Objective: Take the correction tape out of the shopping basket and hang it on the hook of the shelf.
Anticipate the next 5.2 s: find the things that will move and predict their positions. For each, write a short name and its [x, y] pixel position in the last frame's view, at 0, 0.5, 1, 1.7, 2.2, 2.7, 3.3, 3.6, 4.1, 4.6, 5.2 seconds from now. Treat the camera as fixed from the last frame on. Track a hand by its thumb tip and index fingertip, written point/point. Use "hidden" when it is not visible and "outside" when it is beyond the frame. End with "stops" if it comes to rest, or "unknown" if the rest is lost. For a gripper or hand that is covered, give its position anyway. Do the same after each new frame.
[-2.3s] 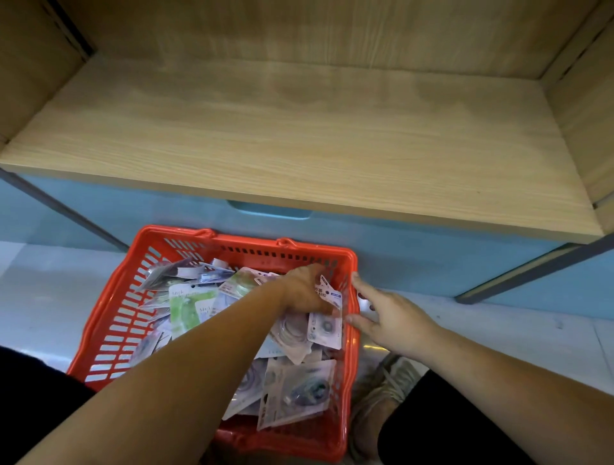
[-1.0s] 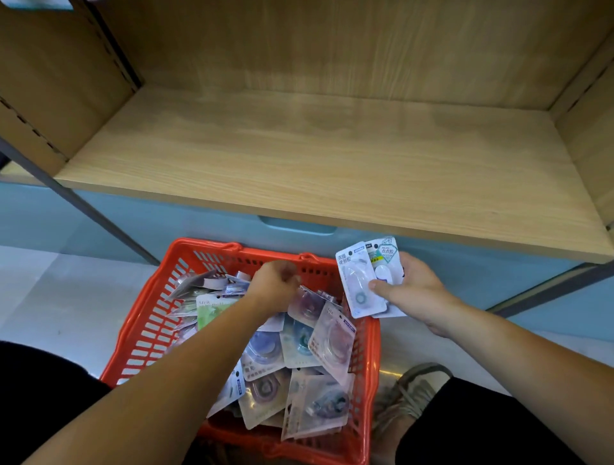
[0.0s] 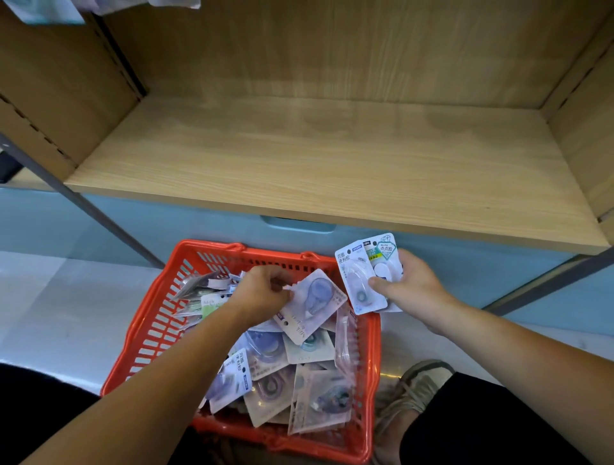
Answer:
white correction tape pack: [360, 278] [306, 281] [289, 273] [273, 251] outside outside outside outside outside outside outside
blue correction tape pack with green label: [385, 266] [325, 265] [307, 256] [296, 236] outside outside outside outside outside outside outside
blue correction tape pack with green label: hidden hidden hidden [220, 236] outside outside outside outside outside hidden hidden
left hand: [287, 295]/[292, 284] [229, 301]/[229, 294] [242, 281]/[242, 286] [215, 284]/[214, 249] [360, 24]/[311, 41] outside outside outside outside outside outside
right hand: [374, 281]/[375, 263] [316, 280]/[318, 262] [297, 272]/[298, 254] [285, 248]/[284, 229] outside outside outside outside outside outside outside

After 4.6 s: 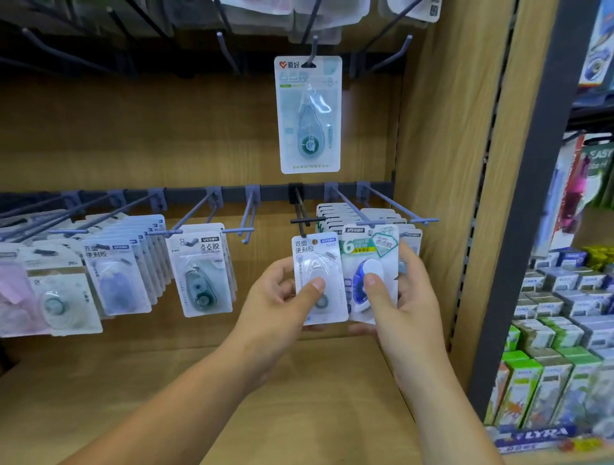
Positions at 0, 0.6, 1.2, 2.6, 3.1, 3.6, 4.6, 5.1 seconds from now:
white correction tape pack: [319, 278] [315, 282] [254, 304] [117, 268] [107, 279] hidden hidden hidden
blue correction tape pack with green label: [370, 272] [361, 276] [340, 254] [283, 273] hidden hidden hidden hidden
left hand: [320, 281]/[317, 263] [311, 290]/[310, 261] [252, 321]/[246, 293] [115, 279]/[92, 244] outside/[66, 449] outside outside outside
right hand: [369, 277]/[386, 234] [366, 269]/[387, 236] [317, 275]/[326, 282] [121, 296]/[142, 272] outside outside outside outside

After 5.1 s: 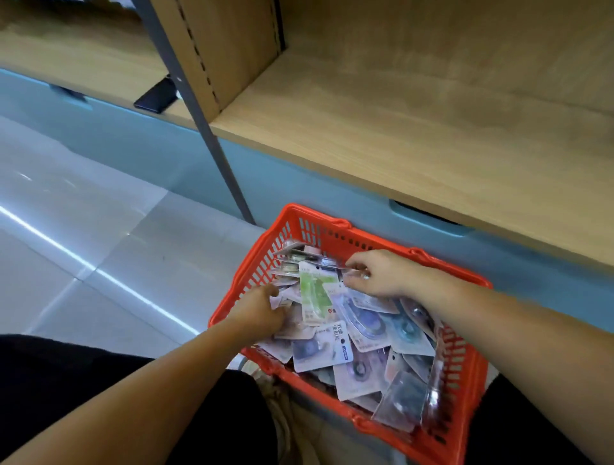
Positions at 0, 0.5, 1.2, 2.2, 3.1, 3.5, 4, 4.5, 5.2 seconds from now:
light blue correction tape pack: [321, 347] [321, 347] [321, 347] [321, 347] [317, 360] [307, 345] [318, 266] [348, 250] [352, 250]
white correction tape pack: hidden [282, 315] [271, 301] [310, 350] [269, 311] [255, 309] [305, 298] [354, 288] [357, 287]
purple correction tape pack: hidden [328, 263] [330, 258] [344, 288] [343, 278] [343, 278] hidden hidden hidden
left hand: [287, 307]/[281, 295] [290, 326]/[270, 290] [273, 312]/[270, 302] [306, 331]/[308, 335] [268, 293]/[270, 289] [250, 291]/[252, 282] [296, 277]/[300, 272] [313, 262]/[297, 242] [314, 269]/[303, 248]
right hand: [345, 281]/[348, 268] [320, 278]/[324, 255] [327, 266]/[322, 257] [343, 295]/[344, 267] [303, 337]/[309, 328] [309, 358]/[326, 344] [318, 258]/[317, 248] [347, 242]/[348, 233] [351, 240]/[353, 232]

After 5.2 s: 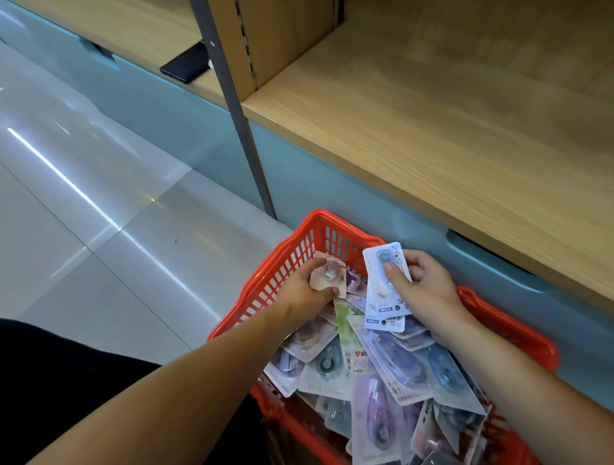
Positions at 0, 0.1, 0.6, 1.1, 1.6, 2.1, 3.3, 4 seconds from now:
light blue correction tape pack: [388, 279] [388, 281] [391, 282] [396, 279] [395, 283] [391, 298] outside hidden
white correction tape pack: [386, 324] [387, 326] [386, 325] [387, 323] [387, 328] [383, 344] outside hidden
beige correction tape pack: [329, 275] [328, 276] [336, 280] [327, 287] [331, 286] [300, 315] outside hidden
green correction tape pack: hidden hidden hidden hidden hidden [320, 266] outside hidden
left hand: [337, 289]/[327, 261] [330, 294]/[322, 267] [338, 268]/[321, 276] [336, 279]/[318, 263] [339, 284]/[331, 276] [311, 320]/[298, 301] outside unknown
right hand: [387, 266]/[390, 257] [387, 266]/[391, 257] [389, 268]/[394, 257] [397, 265]/[399, 253] [394, 268]/[399, 259] [386, 275]/[390, 264] outside unknown

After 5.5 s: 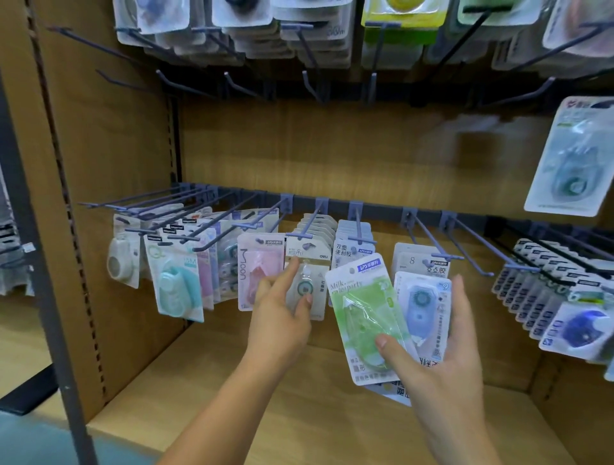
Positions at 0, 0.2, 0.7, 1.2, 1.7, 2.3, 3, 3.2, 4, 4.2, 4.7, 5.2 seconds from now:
light blue correction tape pack: [422, 314] [421, 314] [397, 308] [415, 319] outside outside outside outside [394, 355] [365, 347] [360, 302] [350, 280]
white correction tape pack: [393, 391] [391, 393] [376, 385] [401, 381] [586, 361] outside outside outside [485, 314] [460, 318] [416, 318] [388, 293]
green correction tape pack: [369, 319] [367, 321] [345, 320] [330, 324] [539, 261] outside outside stops
left hand: [307, 290]/[299, 255] [302, 295]/[294, 266] [371, 354]/[343, 322] [337, 350]/[327, 321] [548, 294]/[535, 265] outside outside outside [386, 376]/[374, 353] [376, 390]/[367, 358] [360, 327]/[363, 293] [353, 293]/[334, 279]
right hand: [379, 344]/[449, 275] [379, 344]/[447, 274] [385, 320]/[426, 270] [410, 333]/[430, 267] outside outside outside outside [514, 323]/[534, 304] [481, 341]/[487, 311] [427, 344]/[432, 316] [401, 318]/[400, 305]

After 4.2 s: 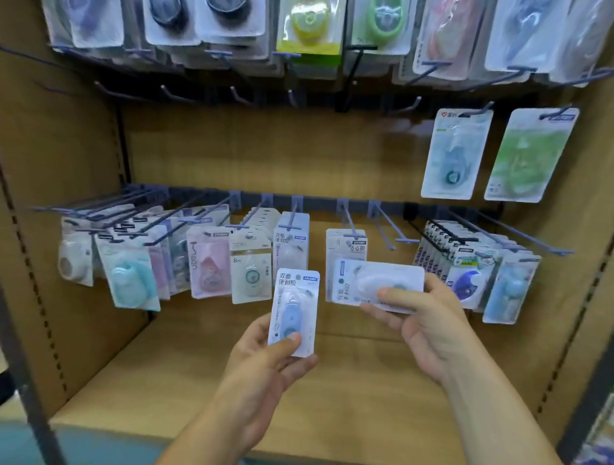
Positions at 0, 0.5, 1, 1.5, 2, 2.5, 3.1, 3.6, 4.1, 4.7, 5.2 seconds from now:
light blue correction tape pack: [295, 312] [290, 277] [287, 261] hidden hidden hidden hidden hidden hidden hidden hidden
white correction tape pack: [378, 286] [346, 289] [325, 272] [294, 264] [295, 269] [297, 257] [299, 262] [299, 262] hidden hidden hidden
left hand: [302, 342]/[297, 320] [291, 297]/[293, 270] [290, 272]/[274, 262] [284, 279]/[270, 253] [287, 282]/[282, 258] [287, 270]/[273, 244] [243, 413]/[239, 386] outside outside outside outside
right hand: [376, 296]/[385, 275] [341, 304]/[347, 283] [326, 287]/[326, 278] [298, 276]/[299, 272] [303, 275]/[306, 275] [302, 282]/[305, 276] [254, 410]/[262, 400] outside outside outside outside

